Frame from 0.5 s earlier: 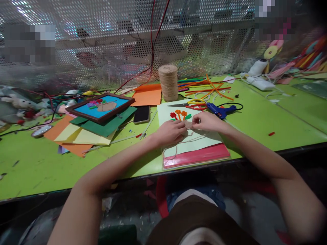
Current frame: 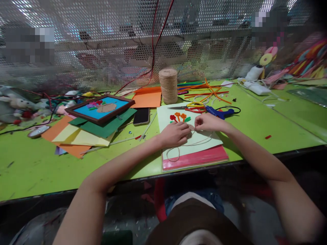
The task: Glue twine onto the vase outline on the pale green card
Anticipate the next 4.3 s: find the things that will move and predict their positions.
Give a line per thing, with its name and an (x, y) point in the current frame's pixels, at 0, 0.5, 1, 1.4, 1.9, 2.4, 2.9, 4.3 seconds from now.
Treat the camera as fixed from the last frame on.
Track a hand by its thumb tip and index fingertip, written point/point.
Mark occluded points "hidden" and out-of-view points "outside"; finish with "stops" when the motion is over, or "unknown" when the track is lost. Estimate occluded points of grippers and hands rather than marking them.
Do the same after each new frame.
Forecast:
red and yellow scissors: (186, 108) (186, 108) (187, 106) (192, 106) (186, 107) (180, 108) (181, 96) (220, 136)
length of jute twine: (179, 148) (186, 146) (186, 145) (189, 146) (187, 146) (189, 148) (189, 150) (170, 140)
left hand: (186, 136)/(189, 133) (188, 134)/(194, 131) (188, 136)/(194, 132) (196, 136)/(194, 134) (187, 111)/(185, 116) (201, 139)/(194, 137) (203, 147)/(198, 147) (166, 113)/(159, 118)
right hand: (195, 129)/(197, 129) (202, 109)/(200, 106) (197, 110)/(195, 108) (196, 101)/(199, 96) (195, 83)/(195, 80) (189, 106)/(182, 106) (186, 99)/(184, 91) (224, 142)/(228, 139)

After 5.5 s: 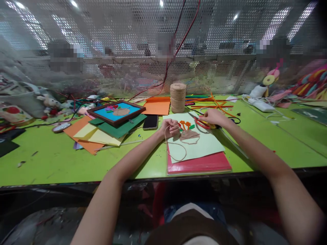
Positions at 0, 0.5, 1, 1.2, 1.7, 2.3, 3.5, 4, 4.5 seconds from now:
blue hot glue gun: (217, 121) (217, 121) (217, 121) (217, 120) (227, 107) (212, 116) (197, 129) (205, 129) (213, 128)
length of jute twine: (175, 144) (175, 144) (175, 144) (174, 143) (175, 144) (175, 144) (160, 146) stops
left hand: (175, 122)/(169, 125) (175, 122)/(168, 125) (175, 123)/(168, 125) (175, 123)/(169, 125) (176, 123)/(169, 125) (176, 115)/(173, 117) (177, 117)/(179, 113) stops
right hand: (198, 116)/(204, 119) (219, 105)/(204, 100) unknown

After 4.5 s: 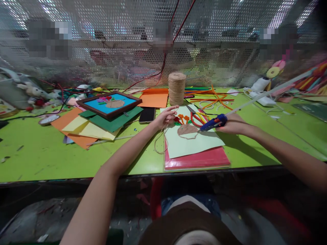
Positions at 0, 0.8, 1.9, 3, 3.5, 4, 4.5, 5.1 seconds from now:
blue hot glue gun: (214, 123) (223, 124) (227, 124) stops
length of jute twine: (157, 140) (157, 138) (193, 128) (201, 149) (205, 151) stops
left hand: (176, 113)/(178, 107) (174, 107)/(177, 109) (182, 127)/(183, 125) (184, 131)/(182, 130) (180, 133)/(181, 134) (172, 127)/(174, 128) (174, 134)/(180, 134) (175, 135)/(180, 137)
right hand: (214, 128)/(219, 128) (231, 124)/(222, 121) (203, 133)/(203, 138) (183, 130)/(181, 131) (185, 131)/(184, 132) (190, 129)/(190, 131) (191, 131)/(191, 133) (191, 131)/(191, 134)

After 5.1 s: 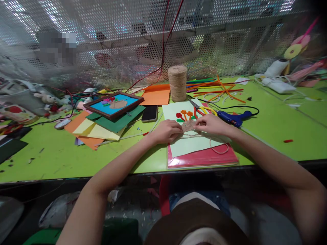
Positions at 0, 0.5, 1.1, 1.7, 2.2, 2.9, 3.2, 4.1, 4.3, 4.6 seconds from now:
red and yellow scissors: (199, 109) (199, 109) (199, 109) (199, 109) (199, 109) (199, 109) (199, 109) (203, 110) (205, 105) (217, 106)
length of jute twine: (213, 147) (213, 147) (215, 147) (219, 147) (221, 138) (220, 136) (222, 136) (230, 124) (234, 127) (222, 133)
left hand: (178, 132)/(184, 134) (180, 133)/(184, 133) (187, 134)/(191, 133) (190, 133)/(193, 132) (194, 134)/(197, 131) (195, 134)/(200, 130) (195, 133)/(202, 129) (215, 138)/(209, 124) (222, 141)/(217, 127) (212, 134)/(209, 131)
right hand: (195, 127)/(195, 130) (196, 128)/(199, 129) (196, 127)/(202, 128) (197, 127)/(203, 128) (199, 127)/(205, 127) (203, 126)/(207, 127) (202, 126)/(206, 129) (204, 114)/(206, 110) (207, 109)/(208, 107) (218, 110)/(223, 109)

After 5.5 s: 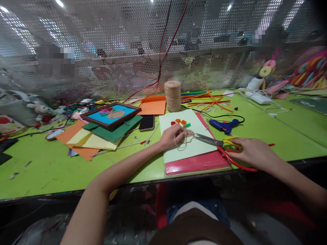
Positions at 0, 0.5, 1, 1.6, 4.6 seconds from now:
red and yellow scissors: (222, 144) (220, 145) (219, 145) (196, 118) (187, 119)
blue hot glue gun: (223, 126) (223, 126) (223, 126) (223, 126) (192, 128)
length of jute twine: (180, 142) (180, 142) (180, 142) (162, 129) (162, 133)
left hand: (183, 133)/(184, 134) (183, 133)/(182, 135) (183, 133)/(182, 134) (168, 120)/(163, 122) (170, 140)/(168, 143)
right hand: (227, 150)/(226, 143) (225, 152)/(227, 149) (226, 150)/(233, 154) (197, 122)/(201, 121) (194, 135)/(192, 133)

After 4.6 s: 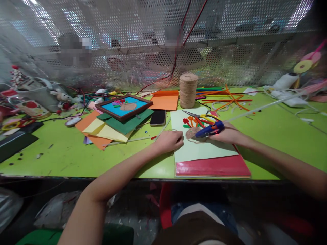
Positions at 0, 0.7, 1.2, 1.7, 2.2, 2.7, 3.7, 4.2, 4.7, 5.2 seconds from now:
blue hot glue gun: (211, 129) (223, 129) (233, 129) (253, 122) (248, 129) stops
length of jute twine: (173, 130) (173, 130) (173, 130) (173, 130) (173, 129) (185, 124) (198, 132) (213, 164) stops
left hand: (181, 139)/(179, 141) (181, 139)/(179, 141) (181, 139)/(179, 141) (181, 139)/(178, 141) (181, 139)/(179, 141) (177, 123)/(179, 122) (180, 161)/(181, 162) (185, 141)/(183, 143) (184, 142)/(182, 143) (185, 142)/(185, 140)
right hand: (208, 136)/(205, 133) (220, 136)/(221, 137) (228, 135)/(232, 137) (244, 126)/(246, 124) (249, 122)/(240, 119) (203, 131)/(199, 131) (213, 114)/(211, 115) (195, 134)/(194, 135) stops

